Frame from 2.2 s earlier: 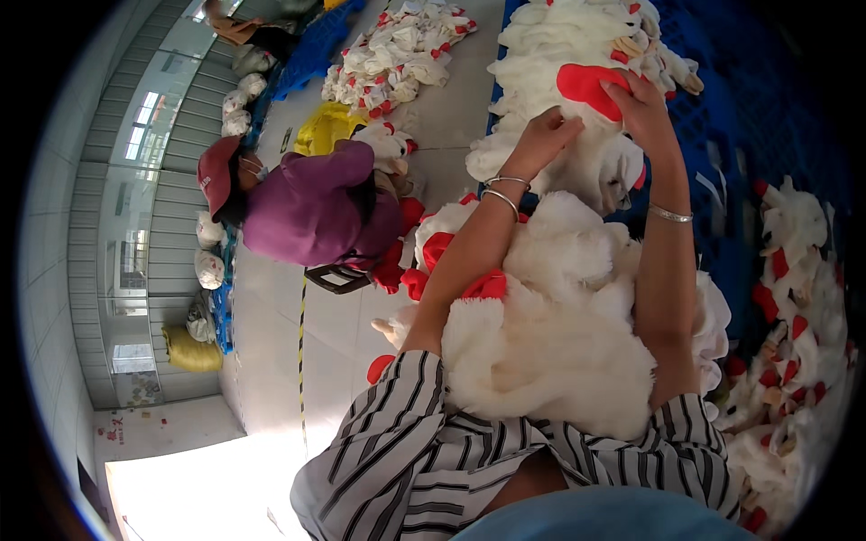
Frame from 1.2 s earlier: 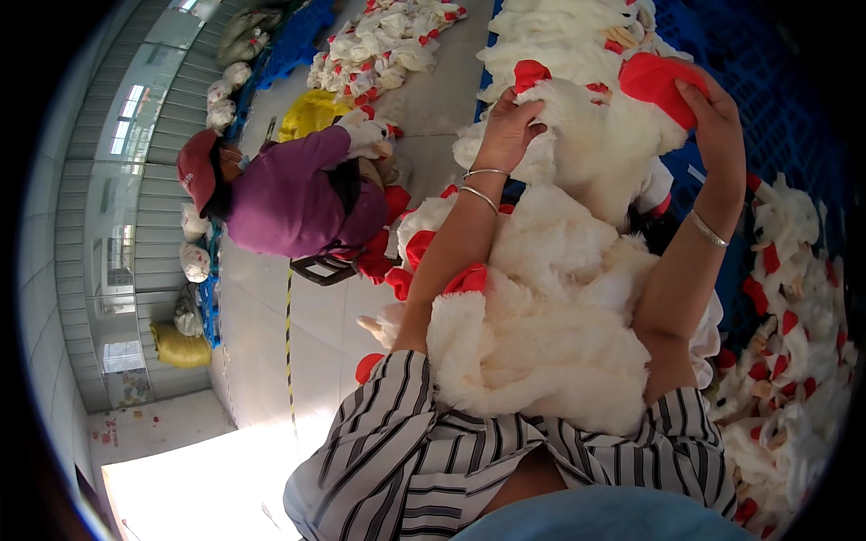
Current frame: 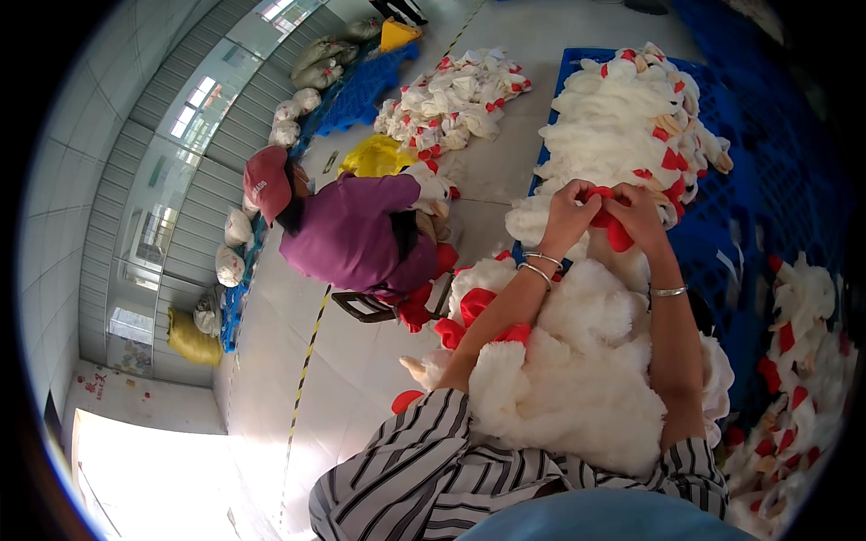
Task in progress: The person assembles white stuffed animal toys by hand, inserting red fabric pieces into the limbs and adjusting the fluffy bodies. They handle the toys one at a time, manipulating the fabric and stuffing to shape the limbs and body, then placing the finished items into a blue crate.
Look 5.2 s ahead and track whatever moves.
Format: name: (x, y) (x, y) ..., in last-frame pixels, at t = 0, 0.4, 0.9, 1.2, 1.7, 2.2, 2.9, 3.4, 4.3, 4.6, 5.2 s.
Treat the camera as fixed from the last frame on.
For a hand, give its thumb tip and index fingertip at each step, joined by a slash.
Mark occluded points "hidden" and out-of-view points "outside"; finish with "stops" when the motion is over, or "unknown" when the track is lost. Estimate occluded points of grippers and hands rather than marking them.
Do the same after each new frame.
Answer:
white plush toy skin with red feet: (602, 233) (605, 232) (613, 236) (612, 239) (615, 244) (617, 241) (621, 240) (613, 241) (620, 246) (615, 248) (601, 240)
left hand: (598, 196)/(596, 192) (604, 195)/(599, 190) (610, 202)/(604, 190) (604, 202)/(602, 197) (603, 211)/(604, 213) (611, 213)/(607, 203) (604, 208)/(602, 207) (595, 200)/(592, 213) (608, 216)/(602, 216) (553, 225)/(549, 221) (325, 325)/(323, 328)
right hand: (607, 201)/(608, 202) (609, 198)/(604, 194) (622, 192)/(616, 186) (618, 196)/(610, 185) (619, 207)/(615, 194) (629, 200)/(626, 197) (631, 204)/(627, 199) (625, 205)/(621, 203) (624, 207)/(620, 205) (631, 211)/(628, 208) (620, 209)/(616, 200)

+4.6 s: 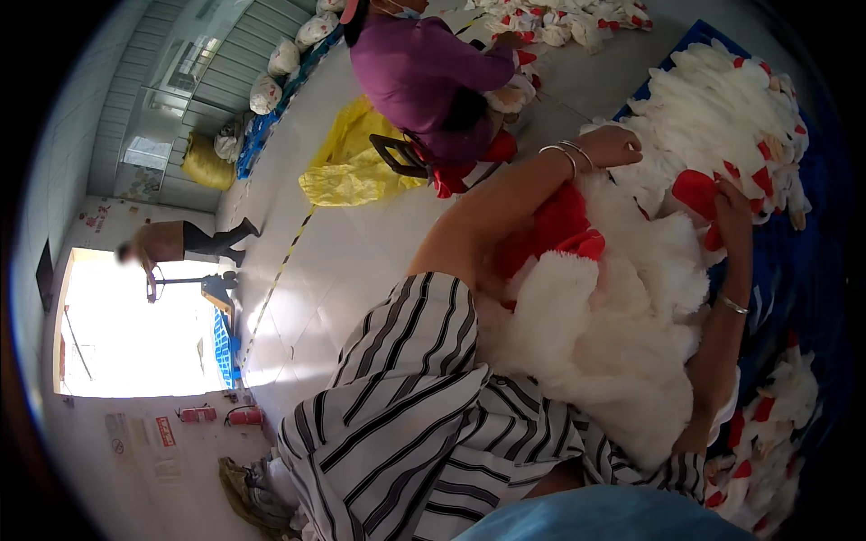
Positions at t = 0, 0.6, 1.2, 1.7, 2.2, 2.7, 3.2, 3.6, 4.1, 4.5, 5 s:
white plush toy skin with red feet: (690, 216) (677, 199) (681, 204) (677, 198) (680, 197) (667, 189) (679, 195) stops
left hand: (639, 157)/(633, 151) (343, 170)/(339, 172) (377, 186)/(373, 179) (435, 197)/(433, 204) (363, 177)/(357, 174) (351, 197)/(346, 195) (393, 204)/(387, 210) (493, 205)/(483, 212) (505, 217)/(498, 214) stops
right hand: (722, 193)/(719, 188) (710, 183)/(708, 172) (714, 188)/(715, 178) (710, 185)/(709, 178) (711, 187)/(713, 182) (697, 179)/(699, 174) (708, 188)/(711, 183) stops

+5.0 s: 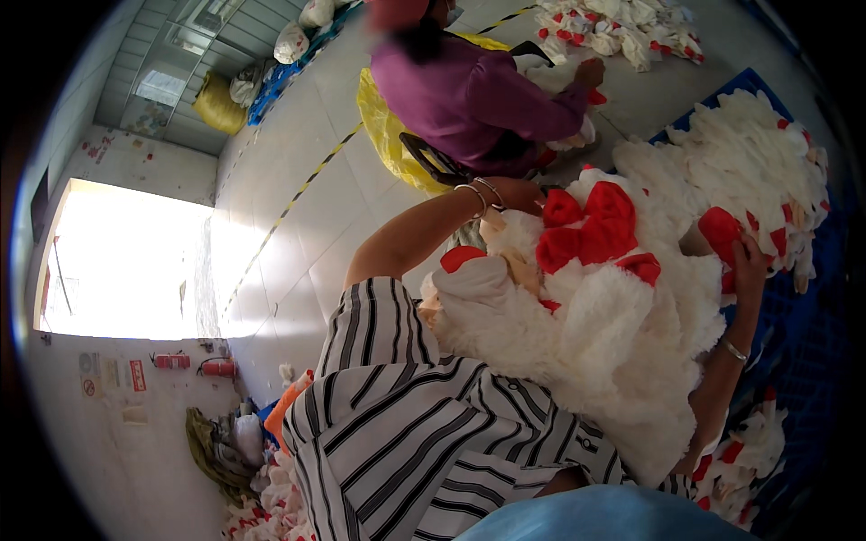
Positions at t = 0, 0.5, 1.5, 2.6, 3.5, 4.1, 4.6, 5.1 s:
white plush toy skin with red feet: (708, 238) (714, 244) (746, 215) (742, 195) hidden hidden hidden hidden
white plush toy skin with red feet: (679, 273) (679, 273) (679, 273) (722, 271) (745, 155) (749, 221) (747, 230) (733, 229)
left hand: (540, 215)/(534, 210) (711, 219)/(725, 173) (736, 125)/(741, 124) (731, 240)/(723, 223) (719, 106)/(733, 103) (735, 194)/(735, 178) (732, 173)/(737, 173) (748, 216)/(746, 196)
right hand: (739, 239)/(741, 235) (742, 235)/(740, 228) (778, 248)/(771, 237) (796, 260)/(790, 258) (768, 220)/(771, 203) (772, 223)/(774, 223) (757, 247)/(753, 250) (732, 246)/(746, 217)

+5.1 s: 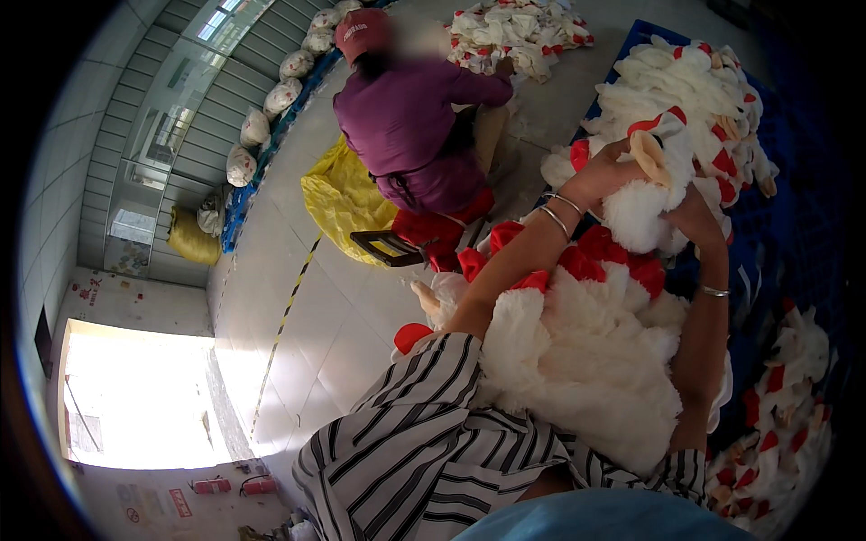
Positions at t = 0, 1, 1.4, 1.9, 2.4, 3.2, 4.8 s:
white plush toy skin with red feet: (649, 189) (633, 182) (646, 191) (660, 183) (657, 185) (651, 196) (660, 208)
left hand: (653, 170)/(648, 152) (631, 160)/(622, 149) (641, 174)/(629, 172) (640, 171)/(637, 179) (648, 184)/(645, 166) (637, 180)/(627, 187) (314, 140)/(406, 142)
right hand: (658, 205)/(661, 170) (636, 196)/(649, 161) (648, 210)/(647, 193) (661, 194)/(665, 179) (657, 196)/(661, 172) (683, 165)/(682, 169) (705, 162)/(692, 169)

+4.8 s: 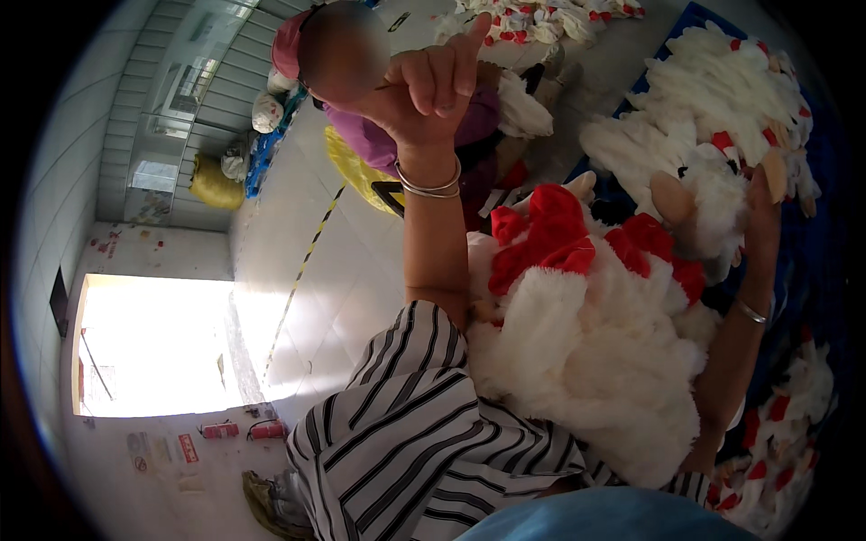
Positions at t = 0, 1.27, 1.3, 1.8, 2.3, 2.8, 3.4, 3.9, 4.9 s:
white plush toy skin with red feet: (704, 203) (708, 199) (715, 207) (697, 202) (685, 181) (704, 191) (706, 204) (707, 228) (720, 221)
left hand: (326, 91)/(436, 96) (719, 234)/(722, 153) (717, 232)/(722, 159) (676, 193)/(672, 174) (666, 130)/(674, 132) (696, 153)/(700, 167) (693, 183)/(700, 166) (708, 212)/(710, 149) (697, 225)/(695, 182)
right hand: (759, 166)/(743, 170) (758, 163)/(738, 164) (761, 165)/(739, 165) (763, 169)/(752, 162) (703, 194)/(714, 149) (725, 168)/(726, 153) (767, 177)/(762, 173) (756, 172)/(739, 185) (766, 174)/(756, 179)

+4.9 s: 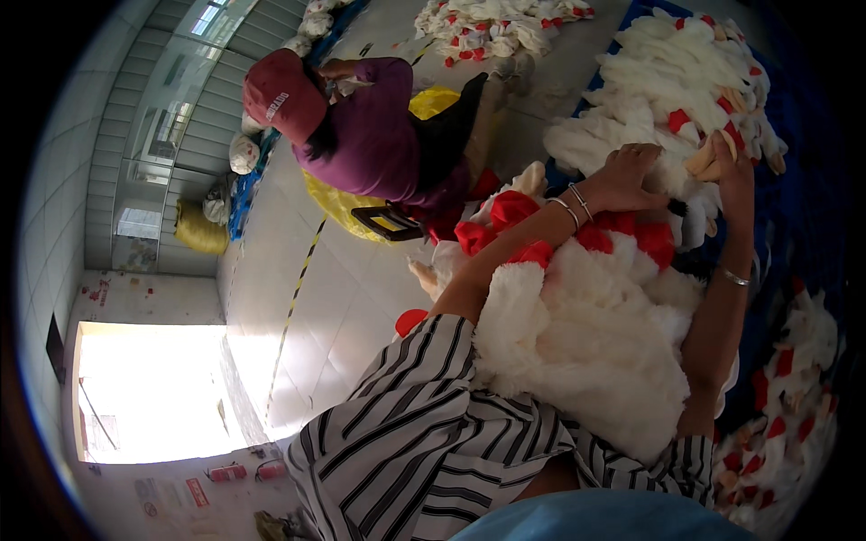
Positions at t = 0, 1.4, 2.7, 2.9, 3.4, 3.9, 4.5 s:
white plush toy skin with red feet: (681, 189) (652, 183) (683, 155) (689, 161) (654, 114) (687, 161) (686, 167)
left hand: (659, 197)/(651, 158) (658, 173)/(660, 177) (651, 162)/(641, 157) (655, 182)/(648, 174) (653, 75)/(659, 81) (650, 143)/(646, 139) (652, 143)/(646, 143)
right hand: (717, 133)/(710, 141) (667, 151)/(667, 144) (727, 143)/(729, 123) (742, 142)/(741, 126) (680, 147)/(680, 135) (725, 132)/(729, 135) (821, 167)/(741, 138)

